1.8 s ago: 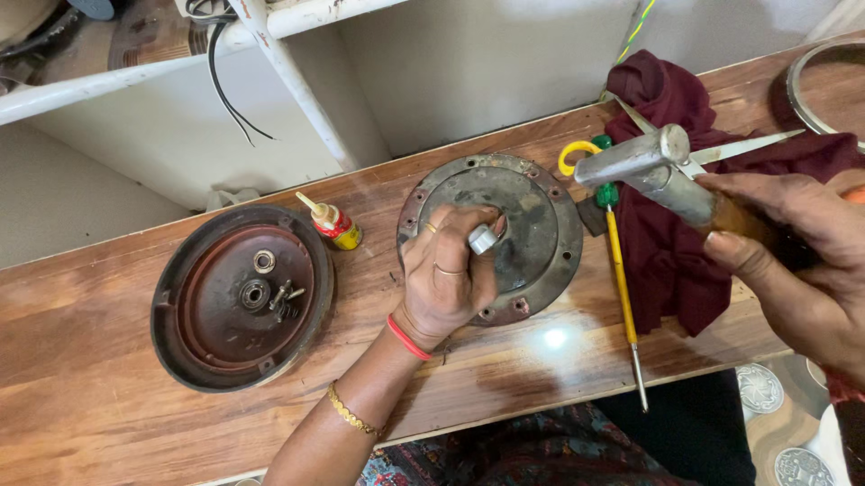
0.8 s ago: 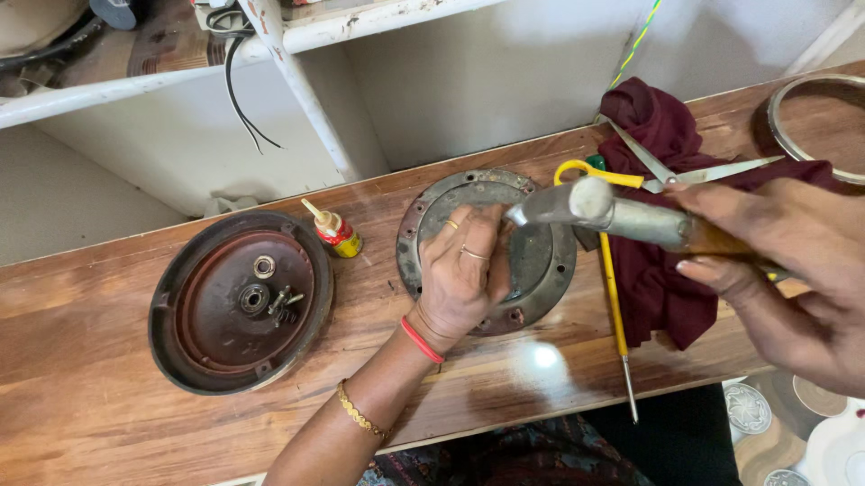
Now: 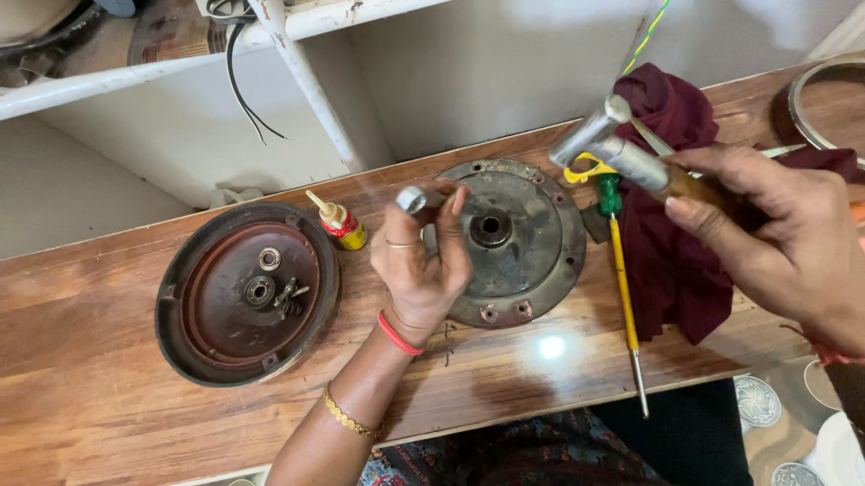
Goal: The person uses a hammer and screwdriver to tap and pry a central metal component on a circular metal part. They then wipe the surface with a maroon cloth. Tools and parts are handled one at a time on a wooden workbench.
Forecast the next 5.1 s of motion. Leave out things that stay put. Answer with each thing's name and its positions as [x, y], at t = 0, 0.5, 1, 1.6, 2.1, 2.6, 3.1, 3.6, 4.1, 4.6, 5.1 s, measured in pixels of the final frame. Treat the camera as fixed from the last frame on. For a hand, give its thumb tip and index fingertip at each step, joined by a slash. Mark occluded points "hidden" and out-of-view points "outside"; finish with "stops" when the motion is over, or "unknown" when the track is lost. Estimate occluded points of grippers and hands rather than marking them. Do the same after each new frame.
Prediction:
silver ring spanner: [424, 201] [476, 211] [492, 213] [504, 224] [500, 206] [490, 203] [423, 166] [400, 232] [391, 279] stops
hammer with wooden handle: [692, 189] [697, 182] [699, 181] [683, 197] [756, 208] [757, 211] [688, 156] [683, 166] [723, 137] [770, 123] [653, 191]
yellow-handled scissors: [673, 161] [673, 161] [673, 161] [673, 161] [673, 161] [673, 161] [673, 161] [673, 161] [673, 161] [663, 188] [493, 262]
left hand: [453, 189]/[440, 189] [482, 209]/[476, 205] [489, 216]/[486, 212] [478, 235]/[500, 217] [493, 218]/[506, 199] [494, 213]/[499, 202] [436, 194]/[434, 184] [392, 263]/[388, 244] [566, 205]/[585, 139] [576, 226]/[572, 209] [464, 290]/[455, 285]
right hand: [668, 201]/[666, 154] [685, 203]/[690, 159] [690, 197]/[706, 143] [669, 218]/[678, 161] [692, 230]/[689, 177] [701, 245]/[701, 188] [677, 180]/[670, 129] [692, 142]/[662, 151] [751, 121]/[693, 123] [816, 92]/[746, 109] [642, 212]/[655, 194]

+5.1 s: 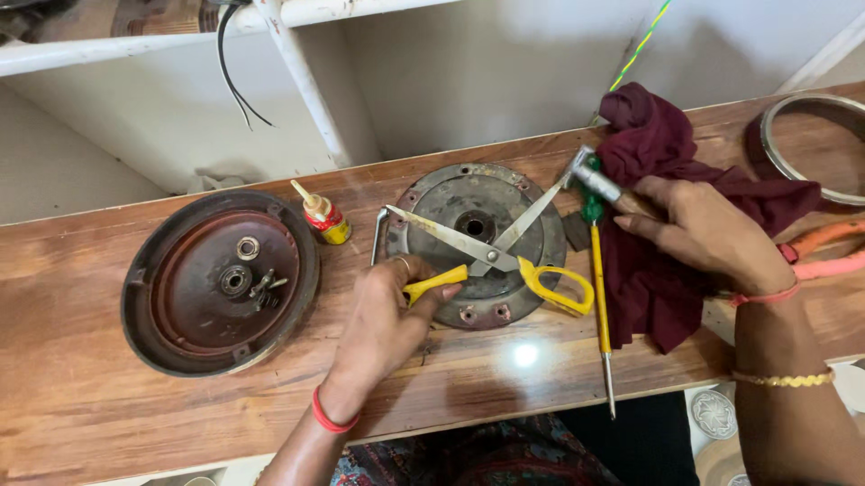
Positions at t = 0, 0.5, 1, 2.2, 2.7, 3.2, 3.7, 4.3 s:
hammer with wooden handle: [635, 207] [593, 214] [593, 214] hidden hidden [582, 210] stops
yellow-handled scissors: [492, 257] [507, 237] [497, 230] [499, 249] [472, 169] [418, 165] [414, 172] [434, 177]
left hand: [452, 289]/[442, 284] [475, 280]/[474, 286] [482, 278]/[492, 292] [501, 279]/[478, 187] [511, 203]/[510, 171] [461, 185]/[447, 169] [448, 187]/[433, 174] [467, 205]/[461, 192]
right hand: [624, 225]/[637, 209] [569, 277]/[575, 229] [503, 322]/[518, 256] [509, 265]/[508, 214] [550, 188]/[562, 151] [562, 219]/[566, 183] [568, 228]/[581, 190] [570, 225]/[580, 189]

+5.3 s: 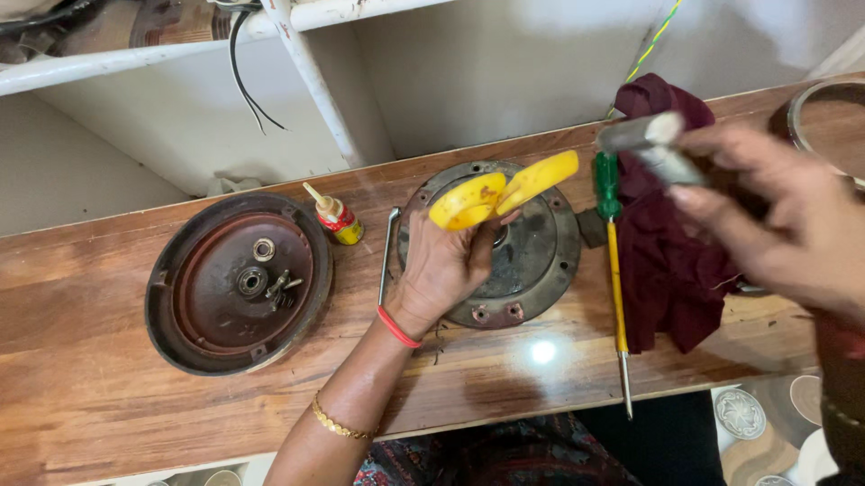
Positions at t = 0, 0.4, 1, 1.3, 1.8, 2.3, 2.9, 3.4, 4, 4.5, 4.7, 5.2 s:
hammer with wooden handle: [710, 182] [727, 161] [713, 174] [735, 122] [685, 198] [680, 189] [685, 191] [684, 190] [690, 189] stops
yellow-handled scissors: [497, 203] [504, 205] [509, 229] [416, 183] [439, 166] [396, 232] [383, 246] [377, 260] [378, 268] stops
green and yellow screwdriver: [616, 278] [616, 278] [616, 278] [616, 278] [616, 278] [616, 278] [616, 278] [616, 278] [616, 278] [614, 285] [599, 283] [604, 276]
left hand: [496, 221]/[514, 206] [498, 225]/[522, 208] [493, 232]/[516, 210] [467, 200]/[460, 185] [453, 199]/[443, 183] [403, 254]/[388, 231] [390, 287]/[380, 274] [381, 297]/[376, 299] [648, 368]/[612, 299] [622, 363]/[602, 297] [596, 361]/[581, 306] [628, 310]/[625, 307]
right hand: [690, 204]/[681, 170] [696, 92]/[675, 75] [646, 78]/[635, 46] [685, 143]/[675, 102] [608, 196]/[604, 174] [603, 192]/[606, 171] [601, 191]/[611, 172] [602, 193]/[616, 173] [602, 190]/[619, 173] [602, 189]/[624, 178] [607, 182]/[633, 173] [607, 182]/[630, 170]

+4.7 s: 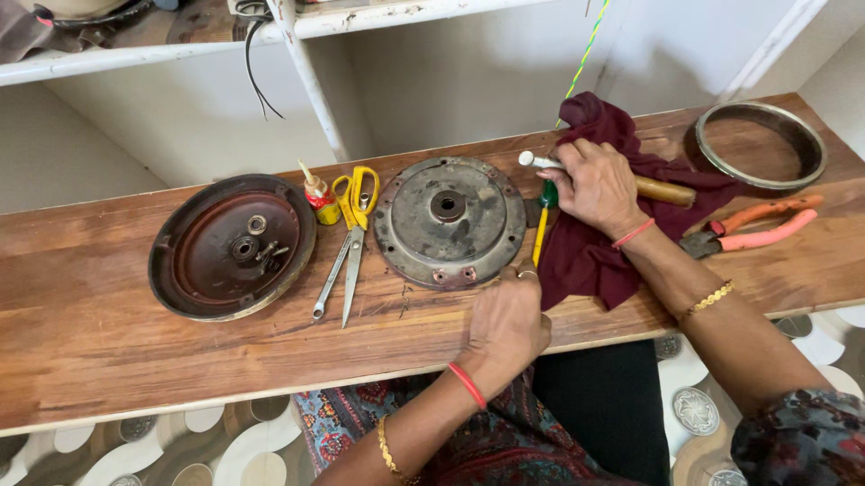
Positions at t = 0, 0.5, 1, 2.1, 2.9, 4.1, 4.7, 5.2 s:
hammer with wooden handle: [611, 178] [610, 180] [616, 175] [610, 181] [609, 182] outside [246, 71] [619, 84]
green and yellow screwdriver: [538, 251] [543, 247] [432, 178] [361, 157] [360, 178] [362, 164] [425, 184] [281, 151]
left hand: [536, 315]/[524, 270] [560, 270]/[560, 272] [491, 248]/[485, 239] [431, 183]/[425, 177] [433, 190]/[424, 180] [436, 186]/[430, 176] [446, 192]/[443, 177] [405, 180]/[399, 170]
right hand: [545, 173]/[565, 166] [546, 173]/[563, 164] [553, 161]/[569, 152] [546, 173]/[563, 161] [544, 175]/[560, 163] [302, 11]/outside [326, 47]/[318, 16] [515, 123]/[518, 100]

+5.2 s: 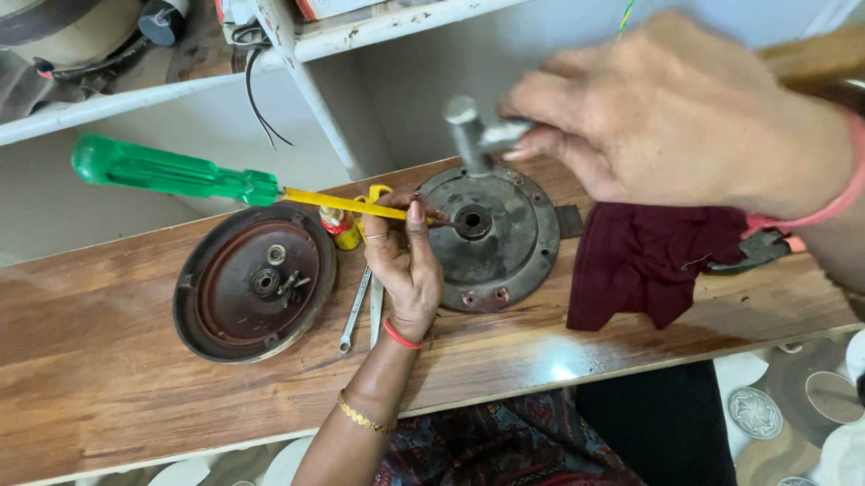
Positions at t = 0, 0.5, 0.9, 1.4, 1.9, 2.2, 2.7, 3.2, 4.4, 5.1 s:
hammer with wooden handle: [662, 94] [650, 178] [644, 190] [644, 190] [659, 191] [652, 187] stops
green and yellow screwdriver: [284, 193] [540, 147] [611, 220] [596, 293] [574, 309] stops
orange-handled pliers: [780, 244] [780, 244] [780, 244] [780, 244] [780, 244] [780, 244] [780, 244] [780, 244] [780, 244] [814, 257]
left hand: [418, 209]/[412, 198] [521, 242]/[522, 232] [552, 290]/[547, 284] [518, 332]/[543, 304] [468, 218]/[452, 195] [471, 213]/[462, 193] [469, 245]/[470, 207] [465, 253]/[465, 213] [467, 253]/[456, 209] [466, 252]/[457, 210]
right hand: [537, 146]/[538, 120] [582, 192]/[591, 174] [590, 162]/[588, 158] [636, 120]/[621, 134] [550, 198]/[560, 172] [488, 223]/[477, 192] [486, 249]/[471, 229] [481, 245]/[476, 231] [758, 241]/[747, 206] [797, 277]/[782, 237]

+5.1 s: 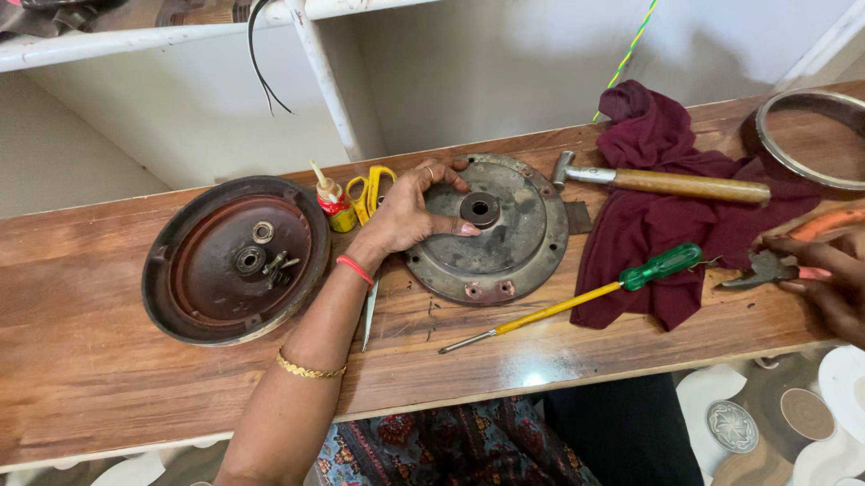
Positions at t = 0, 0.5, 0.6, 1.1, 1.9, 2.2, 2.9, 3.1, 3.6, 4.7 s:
hammer with wooden handle: [664, 182] [664, 182] [664, 182] [664, 182] [664, 182] [664, 182] [671, 184] [669, 184] [661, 176] outside
orange-handled pliers: [811, 259] [854, 213] [745, 207] [510, 232] [421, 172] [420, 173] [473, 106] [483, 106] [478, 120] [470, 117]
left hand: [471, 238]/[463, 194] [477, 239]/[472, 177] [485, 238]/[456, 148] [519, 247]/[553, 193] [435, 163]/[393, 152] [438, 159]/[406, 148] [491, 115]/[470, 88] [497, 125]/[477, 75] [500, 132]/[479, 86] [502, 131]/[490, 96]
right hand: [787, 280]/[776, 241] [822, 234]/[806, 217] [746, 206]/[722, 199] [517, 182]/[509, 180] [572, 163]/[582, 154] [573, 168]/[577, 155] [568, 174]/[575, 157] [572, 195]/[586, 156] [607, 182]/[610, 156] outside

